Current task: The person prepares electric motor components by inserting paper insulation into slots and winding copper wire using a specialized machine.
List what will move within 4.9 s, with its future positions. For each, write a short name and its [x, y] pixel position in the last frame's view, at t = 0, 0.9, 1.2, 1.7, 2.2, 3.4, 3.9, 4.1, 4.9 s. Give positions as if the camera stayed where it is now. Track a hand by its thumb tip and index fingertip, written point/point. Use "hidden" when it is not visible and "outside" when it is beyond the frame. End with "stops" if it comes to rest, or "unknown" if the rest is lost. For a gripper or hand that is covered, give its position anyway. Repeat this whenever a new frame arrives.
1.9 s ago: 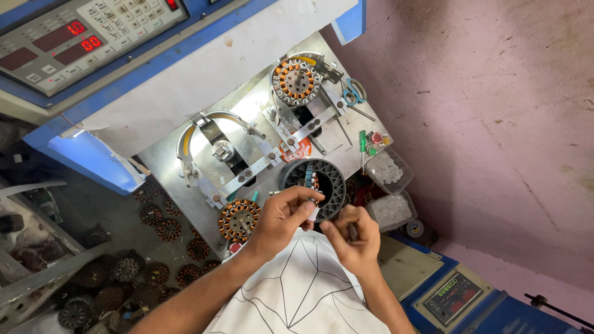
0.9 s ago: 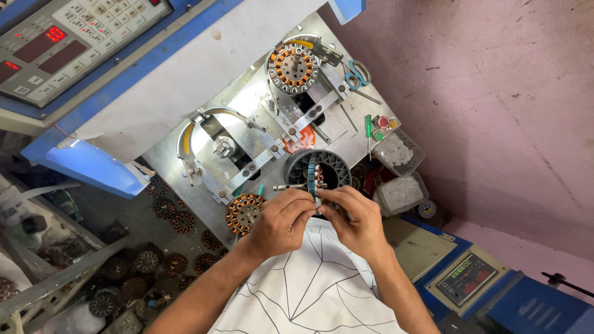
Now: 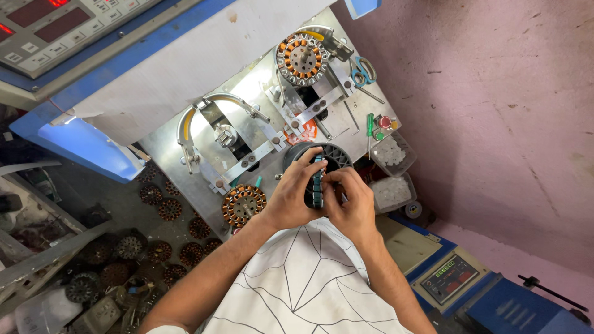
teal-edged copper-wound stator with shaft: [317, 183] [315, 170] [315, 170] [315, 170] [315, 170] [315, 170] [315, 170] [315, 170] [317, 180]
small white insulation paper: hidden hidden hidden [340, 187] [339, 179] [331, 165] [328, 183] [325, 186] [321, 180]
left hand: [330, 207]/[323, 163] [334, 224]/[336, 206] [340, 216]/[343, 207] [336, 187]/[336, 182] [340, 175]/[338, 174] [330, 161]/[328, 161] [324, 187]/[325, 182] [320, 192]/[322, 188] [328, 208]/[314, 152]
right hand: [327, 184]/[326, 178] [381, 179]/[345, 181] [359, 184]/[323, 186] [340, 200]/[347, 192] [342, 184]/[342, 181] [336, 172]/[333, 166] [329, 191]/[331, 178] [326, 195]/[327, 182] [327, 190]/[326, 184]

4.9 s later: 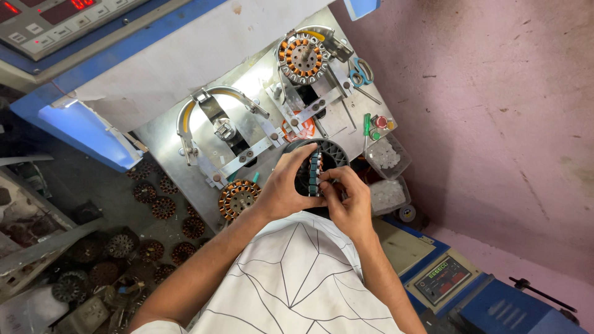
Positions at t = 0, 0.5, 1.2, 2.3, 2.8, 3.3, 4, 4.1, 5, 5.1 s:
small white insulation paper: hidden hidden hidden [332, 197] [320, 202] [319, 173] [319, 174] [317, 175] hidden hidden
left hand: [325, 201]/[313, 145] [307, 185]/[306, 174] [306, 183]/[305, 176] [324, 203]/[330, 197] [315, 205]/[317, 201] [308, 180]/[307, 171] [304, 181]/[308, 173] [302, 178]/[306, 172] [307, 179]/[309, 173] [307, 180]/[310, 172]
right hand: [325, 183]/[324, 178] [320, 181]/[319, 174] [330, 178]/[332, 172] [338, 202]/[341, 190] [323, 206]/[327, 204] [323, 178]/[324, 171] stops

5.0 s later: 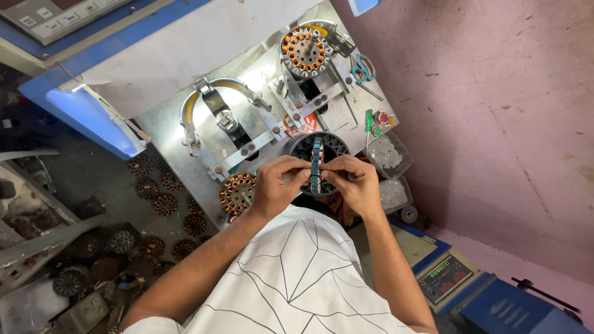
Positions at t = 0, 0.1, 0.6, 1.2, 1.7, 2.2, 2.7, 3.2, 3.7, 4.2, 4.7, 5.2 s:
teal-edged copper-wound stator with shaft: [316, 165] [317, 165] [316, 164] [319, 161] [319, 161] [319, 161] [319, 161] [318, 168] [315, 168] [310, 187] [310, 185] [312, 176]
small white insulation paper: hidden hidden hidden hidden [330, 191] [331, 189] [326, 173] [324, 156] [320, 159] [316, 181] [317, 180] hidden
left hand: [308, 170]/[310, 164] [308, 171]/[311, 163] [311, 168]/[310, 151] [339, 211]/[333, 204] [322, 192]/[325, 184] [326, 194]/[328, 186] [322, 182]/[327, 172] [329, 198]/[324, 142] [328, 195]/[319, 139] [319, 212]/[315, 159] [319, 205]/[316, 157] [312, 193]/[303, 157]
right hand: [323, 175]/[323, 167] [323, 173]/[325, 165] [338, 159]/[330, 152] [376, 173]/[334, 167] [337, 193]/[341, 189] [331, 195]/[340, 191] [331, 180]/[332, 169] [328, 164]/[328, 157] [320, 165]/[322, 155] [322, 185]/[322, 178] stops

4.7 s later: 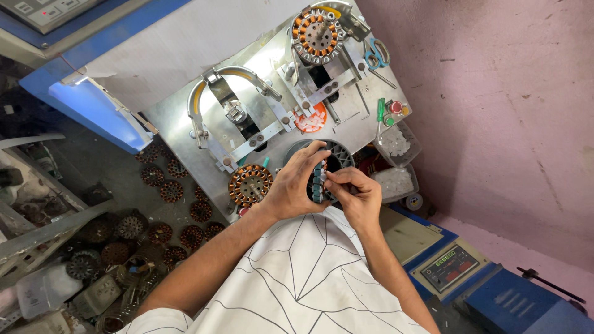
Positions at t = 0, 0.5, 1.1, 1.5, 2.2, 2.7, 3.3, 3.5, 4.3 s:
teal-edged copper-wound stator with shaft: [318, 181] [320, 172] [320, 169] [317, 171] [315, 173] [315, 173] [315, 176] [315, 179] [323, 174]
small white insulation paper: hidden hidden hidden hidden [317, 218] [332, 216] [335, 175] [325, 167] hidden
left hand: [327, 202]/[326, 153] [321, 190]/[313, 152] [308, 173]/[309, 167] [307, 178]/[307, 165] [312, 220]/[309, 215] [330, 220]/[328, 215] [329, 200]/[323, 155] [329, 212]/[321, 146] [313, 179]/[314, 169]
right hand: [327, 183]/[328, 176] [328, 179]/[329, 173] [323, 173]/[324, 167] [337, 166]/[333, 153] [345, 212]/[327, 205] [335, 220]/[338, 217] [339, 184]/[341, 171] [330, 176]/[331, 166] [329, 179]/[332, 174]

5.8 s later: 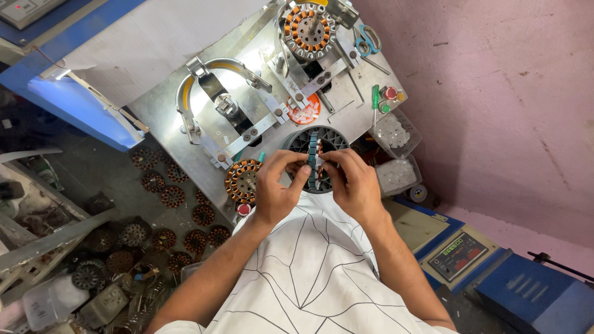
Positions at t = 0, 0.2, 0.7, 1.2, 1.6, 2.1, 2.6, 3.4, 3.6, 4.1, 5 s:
small white insulation paper: hidden hidden hidden hidden hidden [334, 179] [358, 156] [332, 179] [328, 167] hidden hidden
left hand: [308, 167]/[305, 158] [308, 168]/[307, 159] [309, 167]/[309, 160] [311, 171]/[309, 161] [336, 204]/[338, 200] [329, 179]/[326, 171] [355, 167]/[355, 155] [327, 182]/[330, 178] [313, 172]/[311, 159] [313, 172]/[313, 166] [315, 165]/[317, 163]
right hand: [326, 165]/[325, 156] [323, 169]/[317, 159] [319, 166]/[321, 159] [341, 167]/[344, 159] [354, 174]/[324, 159] [354, 176]/[338, 159] [355, 165]/[363, 157] [333, 184]/[336, 173] [333, 174]/[337, 164] [326, 166]/[327, 161] [329, 168]/[331, 165]

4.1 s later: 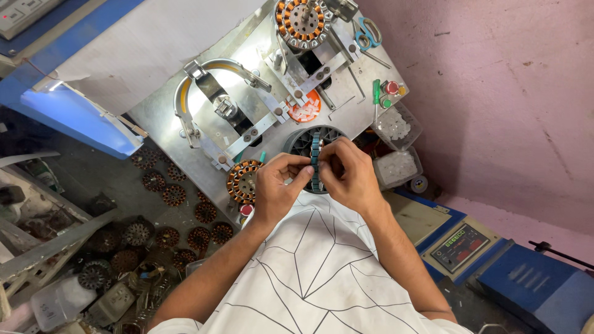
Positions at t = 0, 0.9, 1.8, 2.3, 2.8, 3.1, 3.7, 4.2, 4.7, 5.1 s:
teal-edged copper-wound stator with shaft: [316, 162] [322, 163] [321, 160] [291, 163] [282, 179] [262, 190] [263, 190] [277, 192] [327, 182] [348, 174]
small white insulation paper: hidden hidden hidden hidden hidden hidden hidden hidden [371, 170] [361, 192]
left hand: [310, 169]/[310, 163] [312, 162]/[315, 159] [321, 181]/[309, 136] [304, 199]/[292, 129] [297, 205]/[282, 145] [276, 214]/[251, 159] [272, 216]/[254, 158] [286, 217]/[276, 157] [334, 210]/[328, 153] [355, 197]/[357, 180]
right hand: [324, 163]/[325, 159] [327, 165]/[329, 161] [352, 157]/[352, 151] [371, 170]/[371, 164] [310, 172]/[307, 172] [318, 170]/[317, 165] [328, 187]/[328, 182] [309, 186]/[305, 187] [376, 165]/[371, 162] [369, 190]/[366, 188]

